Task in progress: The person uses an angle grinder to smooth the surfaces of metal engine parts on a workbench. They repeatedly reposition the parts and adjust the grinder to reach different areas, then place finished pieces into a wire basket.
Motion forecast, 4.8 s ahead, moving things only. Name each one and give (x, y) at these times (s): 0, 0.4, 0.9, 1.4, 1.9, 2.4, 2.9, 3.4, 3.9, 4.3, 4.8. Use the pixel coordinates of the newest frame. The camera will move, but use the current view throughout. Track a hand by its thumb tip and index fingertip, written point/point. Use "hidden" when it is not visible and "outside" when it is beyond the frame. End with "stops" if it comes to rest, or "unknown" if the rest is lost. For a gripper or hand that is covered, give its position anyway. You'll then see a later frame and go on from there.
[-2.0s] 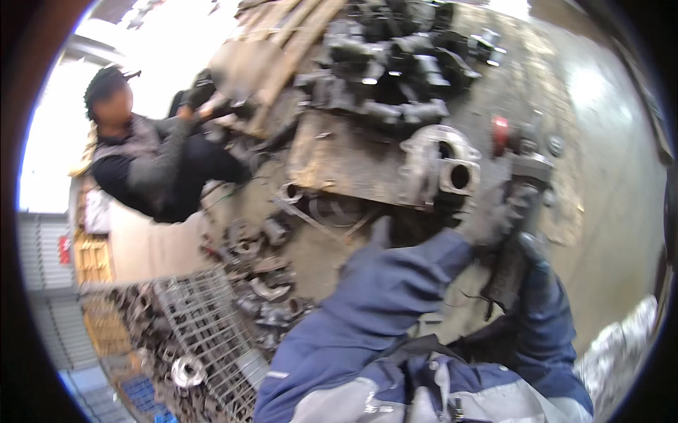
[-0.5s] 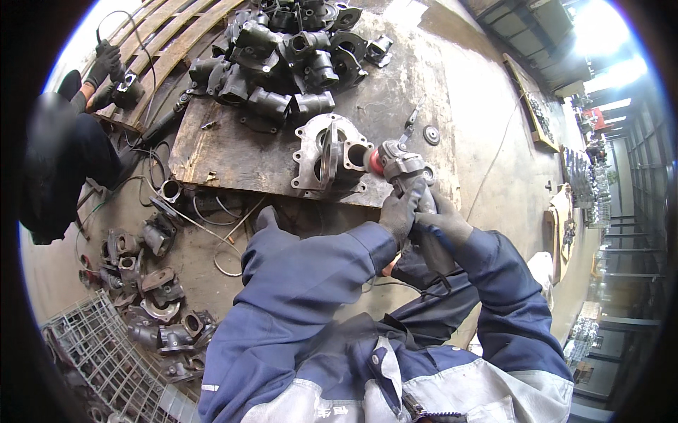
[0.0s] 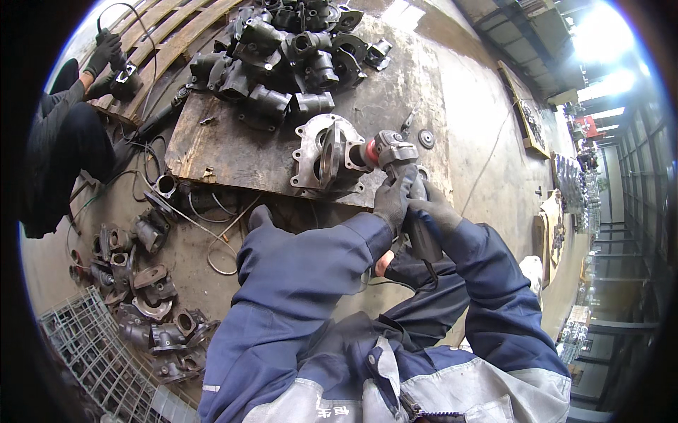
grey angle grinder with red disc: (408, 183) (401, 177) (402, 182) (405, 193) (408, 205) (418, 210) (416, 216) (414, 195) (413, 186) (403, 174) (403, 174)
left hand: (412, 168)/(412, 175) (393, 161)/(402, 169) (395, 168)/(406, 175) (401, 185)/(406, 185) (407, 195)/(408, 193) (420, 202)/(421, 197) (421, 205)/(421, 203) (416, 182)/(416, 183) (413, 171)/(417, 176) (396, 157)/(402, 165) (394, 160)/(406, 169)
right hand: (404, 203)/(404, 182) (396, 198)/(395, 177) (400, 206)/(396, 182) (403, 220)/(400, 193) (405, 232)/(402, 199) (413, 236)/(415, 204) (411, 239)/(412, 210) (409, 218)/(411, 191) (408, 205)/(407, 184) (397, 196)/(396, 172) (399, 197)/(398, 175)

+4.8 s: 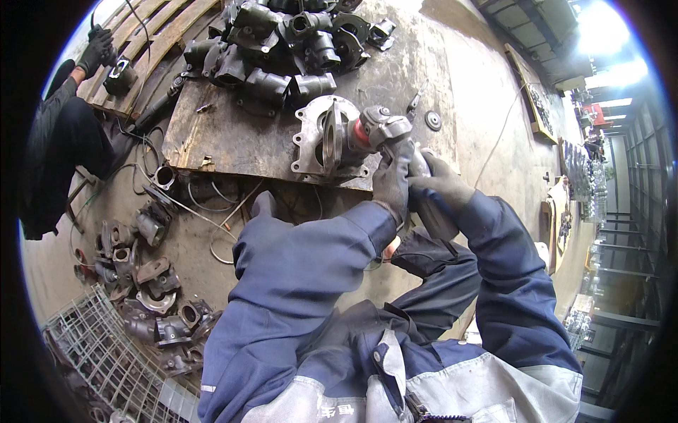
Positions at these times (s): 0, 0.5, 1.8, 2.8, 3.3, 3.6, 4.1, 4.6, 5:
grey angle grinder with red disc: (410, 159) (414, 171) (429, 194) (426, 200) (420, 177) (413, 165) (415, 170) (409, 168) (415, 188)
left hand: (400, 144)/(413, 153) (406, 160)/(417, 163) (429, 183)/(434, 187) (428, 191)/(427, 190) (419, 162)/(422, 166) (409, 150)/(413, 155) (412, 153)/(417, 160) (398, 157)/(408, 160) (409, 177)/(412, 175)
right hand: (405, 182)/(404, 159) (409, 199)/(407, 176) (422, 221)/(422, 192) (421, 228)/(419, 195) (415, 200)/(415, 172) (408, 186)/(409, 163) (410, 190)/(410, 164) (403, 194)/(403, 168) (408, 214)/(407, 182)

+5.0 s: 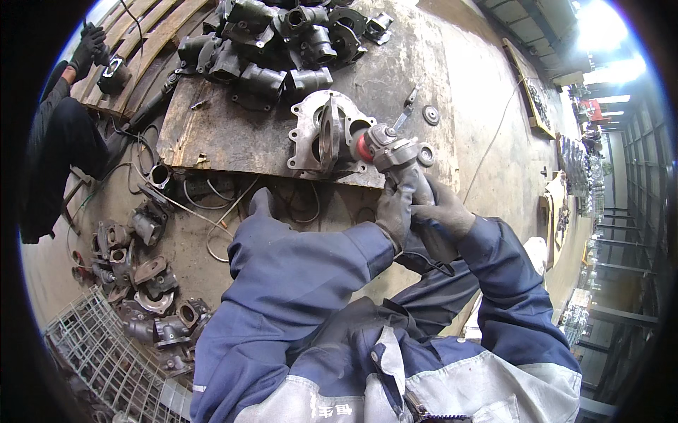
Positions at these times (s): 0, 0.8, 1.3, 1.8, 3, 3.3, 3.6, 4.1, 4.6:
grey angle grinder with red disc: (414, 184) (425, 192) (419, 171) (402, 159) (424, 167) (437, 153) (464, 158) (484, 161) (477, 160)
flanged cast metal housing: (329, 134) (329, 134) (329, 134) (329, 134) (329, 134) (329, 134) (329, 134) (331, 130) (343, 138)
left hand: (407, 173)/(411, 171) (423, 183)/(427, 182) (416, 158)/(417, 164) (391, 148)/(406, 157) (437, 165)/(429, 160) (434, 161)/(425, 144) (336, 97)/(310, 78) (311, 134)/(308, 129) (355, 106)/(328, 113)
right hand: (407, 211)/(406, 178) (417, 218)/(420, 188) (412, 195)/(412, 168) (399, 184)/(398, 157) (417, 194)/(415, 172) (434, 172)/(424, 157) (462, 160)/(450, 153) (485, 163)/(467, 155) (478, 163)/(460, 158)

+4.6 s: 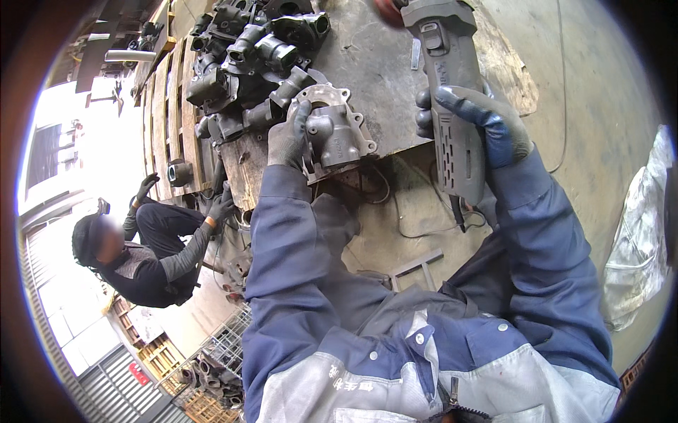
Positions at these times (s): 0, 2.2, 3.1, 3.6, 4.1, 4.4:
grey angle grinder with red disc: (453, 79) (376, 151) (431, 98) (433, 97) (439, 97) (431, 105)
flanged cast metal housing: (331, 132) (310, 136) (328, 131) stops
left hand: (309, 103)/(306, 118) (370, 148)/(394, 154) (327, 147)/(317, 136) (304, 117)/(315, 120) (298, 113)/(317, 116) (301, 116)/(317, 124)
right hand: (447, 89)/(427, 92) (375, 181)/(379, 150) (415, 103)/(411, 88) (418, 106)/(417, 91) (427, 103)/(424, 90) (418, 117)/(422, 102)

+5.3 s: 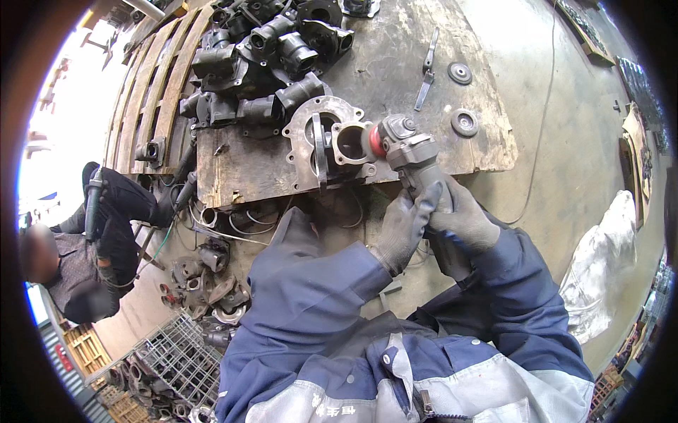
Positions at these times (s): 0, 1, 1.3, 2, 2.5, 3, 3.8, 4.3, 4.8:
grey angle grinder with red disc: (427, 183) (410, 169) (421, 167) (459, 127) (479, 132) (502, 147) (460, 174) (407, 201) (401, 203)
left hand: (431, 183)/(440, 192) (410, 154)/(423, 168) (426, 156)/(434, 169) (271, 106)/(276, 119) (293, 109)/(308, 117) (316, 150)/(316, 136) (403, 201)/(403, 187) (419, 197)/(418, 202) (413, 196)/(407, 198)
right hand: (425, 217)/(419, 180) (410, 195)/(409, 158) (424, 194)/(419, 163) (456, 132)/(442, 128) (477, 138)/(461, 129) (501, 151)/(483, 140) (453, 192)/(447, 165) (405, 227)/(402, 201) (397, 224)/(394, 199)

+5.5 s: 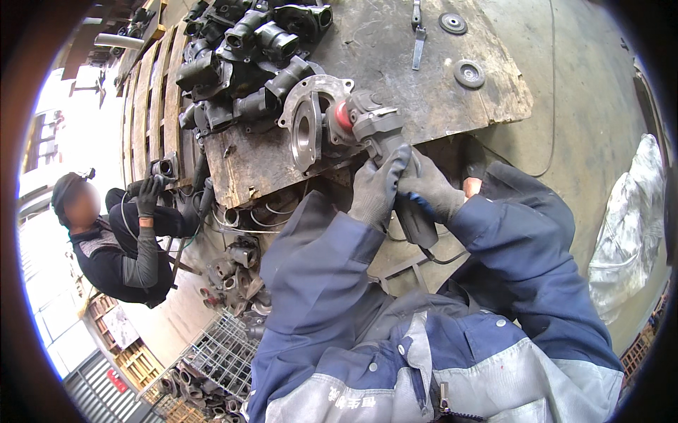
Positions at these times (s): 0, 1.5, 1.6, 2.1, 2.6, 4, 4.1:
grey angle grinder with red disc: (392, 157) (414, 193) (419, 194) (412, 192) (410, 187) stops
left hand: (401, 154)/(400, 152) (430, 191)/(428, 194) (433, 193)/(432, 197) (429, 191)/(420, 194) (423, 182)/(421, 180) stops
right hand: (393, 183)/(386, 156) (412, 228)/(409, 197) (415, 229)/(413, 200) (411, 224)/(408, 198) (411, 215)/(404, 187) stops

